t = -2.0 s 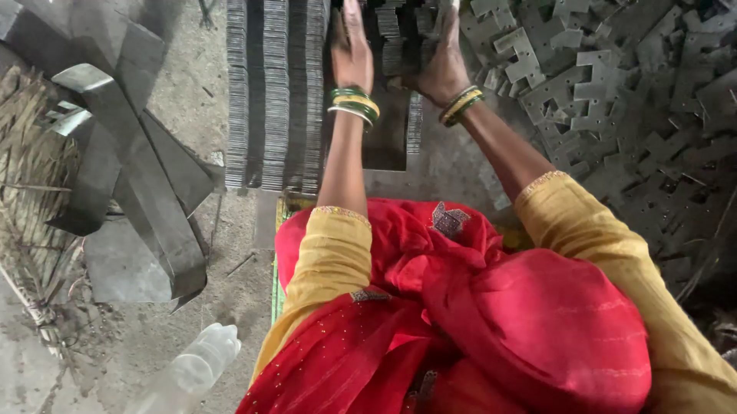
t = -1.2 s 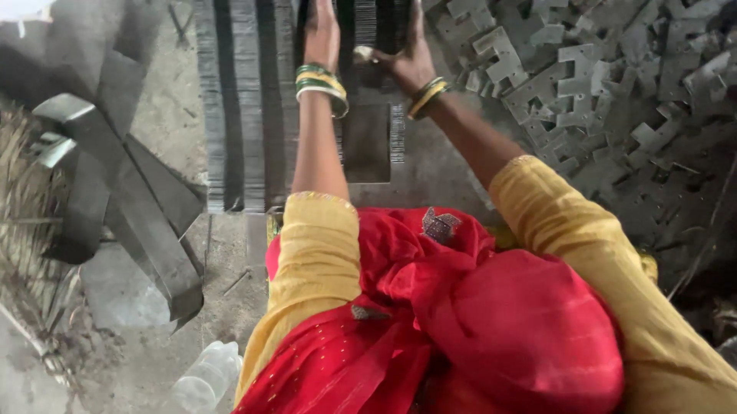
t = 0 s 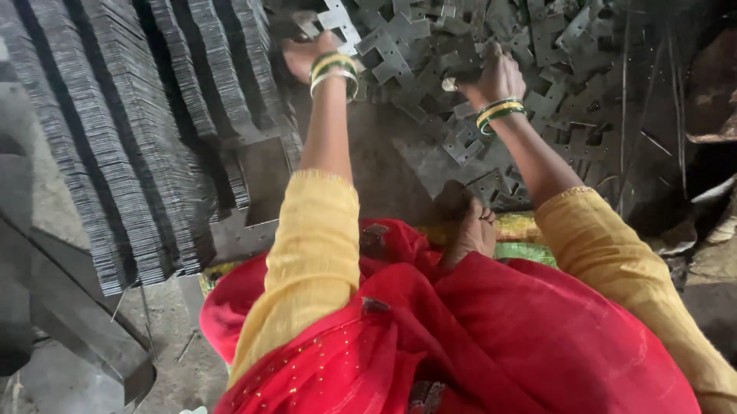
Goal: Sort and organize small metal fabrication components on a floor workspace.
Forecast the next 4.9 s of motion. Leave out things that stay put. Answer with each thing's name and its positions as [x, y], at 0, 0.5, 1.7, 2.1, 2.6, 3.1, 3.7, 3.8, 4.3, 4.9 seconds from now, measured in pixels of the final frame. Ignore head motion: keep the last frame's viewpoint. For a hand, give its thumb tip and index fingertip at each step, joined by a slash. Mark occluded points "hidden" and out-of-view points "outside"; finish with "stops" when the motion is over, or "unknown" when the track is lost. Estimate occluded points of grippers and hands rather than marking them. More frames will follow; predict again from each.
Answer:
bundle of notched metal plates: [335, 23] [354, 86] [357, 121] [356, 124] [355, 125] [357, 129] [384, 129] [385, 129] [394, 142] [392, 139]
left hand: [329, 21]/[301, 26] [311, 75]/[321, 64] [337, 113]/[331, 84] [328, 92]/[350, 96] [327, 97]/[359, 105] [306, 106]/[341, 95] [349, 99]/[387, 96] [349, 97]/[389, 94] [365, 107]/[397, 112] [364, 108]/[401, 112]
right hand: [458, 81]/[490, 49] [445, 55]/[437, 28] [401, 59]/[419, 32] [414, 30]/outside [408, 19]/outside [386, 80]/[408, 47] [447, 72]/[453, 33] [454, 102]/[446, 61] [470, 93]/[443, 71] [475, 83]/[468, 64]

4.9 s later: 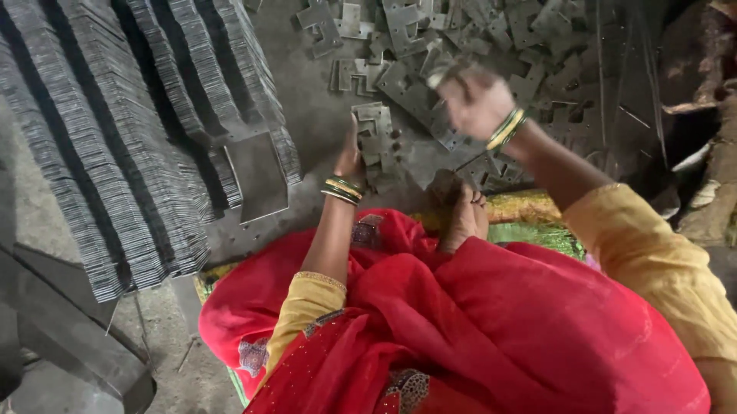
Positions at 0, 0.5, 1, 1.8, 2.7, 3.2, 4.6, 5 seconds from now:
bundle of notched metal plates: [378, 145] [376, 147] [362, 140] [370, 145] [375, 150] [362, 142] [369, 150] [378, 141]
left hand: [349, 116]/[385, 119] [348, 117]/[382, 119] [327, 123]/[349, 115] [334, 118]/[367, 117] [326, 122]/[372, 117] [313, 127]/[320, 103] [345, 132]/[327, 117] [333, 115]/[380, 109]
right hand: [453, 87]/[446, 70] [452, 95]/[447, 68] [418, 115]/[416, 84] [442, 134]/[444, 112] [418, 88]/[427, 45] [420, 62]/[420, 26] [494, 105]/[514, 87] [476, 99]/[483, 69]

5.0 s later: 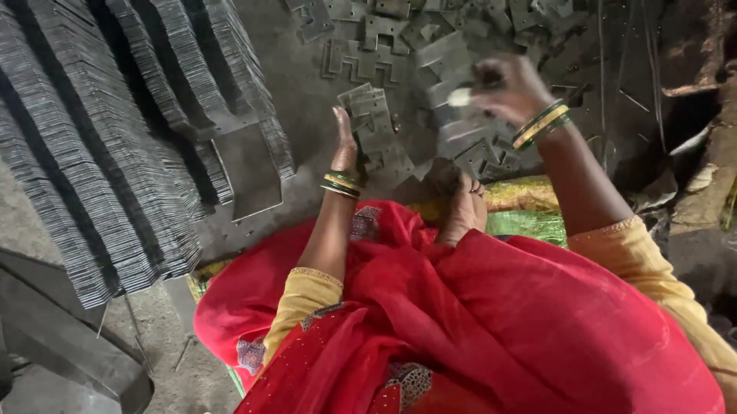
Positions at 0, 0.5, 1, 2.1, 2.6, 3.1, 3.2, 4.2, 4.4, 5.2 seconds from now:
bundle of notched metal plates: [375, 135] [370, 133] [372, 131] [343, 138] [345, 144] [343, 159] [351, 161] [348, 148] [350, 148] [355, 142]
left hand: [329, 108]/[377, 102] [347, 117]/[362, 113] [337, 120]/[350, 115] [330, 134]/[344, 124] [335, 140]/[348, 134] [314, 140]/[343, 137] [327, 145]/[344, 138] [333, 141]/[347, 133] [320, 145]/[341, 137] [327, 141]/[342, 132]
right hand: [476, 92]/[483, 61] [445, 59]/[450, 36] [459, 114]/[452, 87] [420, 62]/[414, 13] [369, 125]/[367, 111] [384, 168]/[374, 159] [398, 107]/[401, 77] [387, 74]/[401, 34] [385, 91]/[387, 55] [404, 58]/[414, 22]

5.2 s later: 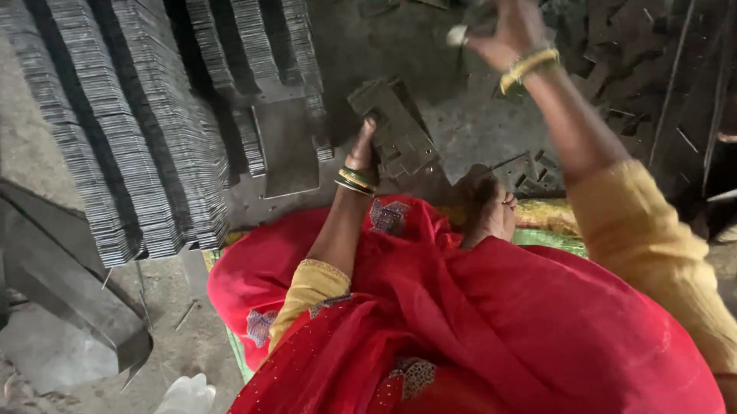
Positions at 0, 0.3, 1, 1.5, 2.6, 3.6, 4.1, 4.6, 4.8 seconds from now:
bundle of notched metal plates: [393, 128] [389, 133] [400, 151] [416, 169] [401, 149] [408, 147] [400, 142] stops
left hand: [368, 122]/[380, 117] [360, 123]/[380, 118] [370, 132]/[390, 126] [410, 162]/[423, 156] [384, 140]/[393, 132] [379, 133]/[392, 132] [366, 132]/[395, 134] [370, 134]/[393, 132] [374, 130]/[391, 125]
right hand: [459, 49]/[475, 13] [479, 19]/[485, 8] [452, 140]/[446, 126] outside [485, 113]/[488, 97] [552, 46]/[574, 19] [523, 75]/[529, 60] [532, 46]/[577, 27] [537, 46]/[567, 20]

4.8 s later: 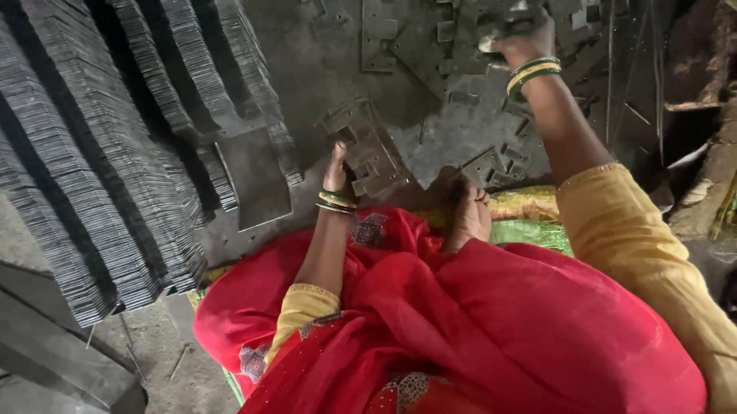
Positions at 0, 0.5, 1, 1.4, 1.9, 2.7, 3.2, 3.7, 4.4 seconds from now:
bundle of notched metal plates: [367, 149] [371, 148] [369, 151] [374, 150] [377, 145] [382, 143] [386, 142] [381, 146] [373, 148]
left hand: [339, 142]/[356, 134] [344, 142]/[363, 136] [346, 146]/[361, 135] [352, 141]/[365, 136] [350, 144]/[368, 136] [359, 146]/[374, 137] [348, 138]/[373, 134] [360, 146]/[376, 137] [354, 150]/[372, 142]
right hand: [487, 42]/[511, 14] [511, 42]/[510, 44] [509, 81]/[499, 72] [413, 155]/[412, 126] [462, 43]/[493, 34] [455, 96]/[457, 80] [441, 99]/[437, 76] [469, 60]/[474, 32] [444, 132]/[440, 108]

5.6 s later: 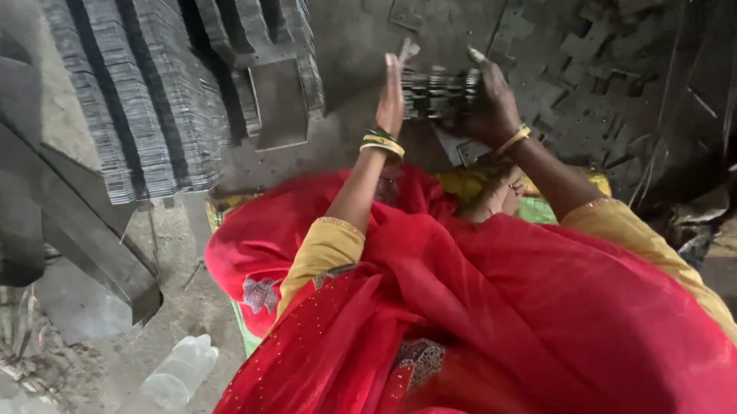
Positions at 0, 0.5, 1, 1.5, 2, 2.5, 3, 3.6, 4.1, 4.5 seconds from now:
bundle of notched metal plates: [438, 93] [443, 96] [451, 94] [451, 97] [451, 89] [286, 61] [281, 46] [275, 42] stops
left hand: [390, 92]/[392, 62] [371, 67]/[380, 48] [399, 101]/[414, 76] [418, 127]/[401, 76] [404, 123]/[399, 49] [271, 108]/[192, 33] [275, 90]/[192, 41] [280, 91]/[205, 37] [311, 84]/[249, 24] [280, 82]/[208, 40]
right hand: [444, 119]/[473, 52] [437, 128]/[480, 53] [447, 121]/[497, 50] [462, 120]/[486, 62] [452, 114]/[475, 65] [310, 92]/[315, 14] [308, 88]/[326, 9] [315, 92]/[332, 23] [575, 97]/[600, 87] [574, 93]/[593, 79]

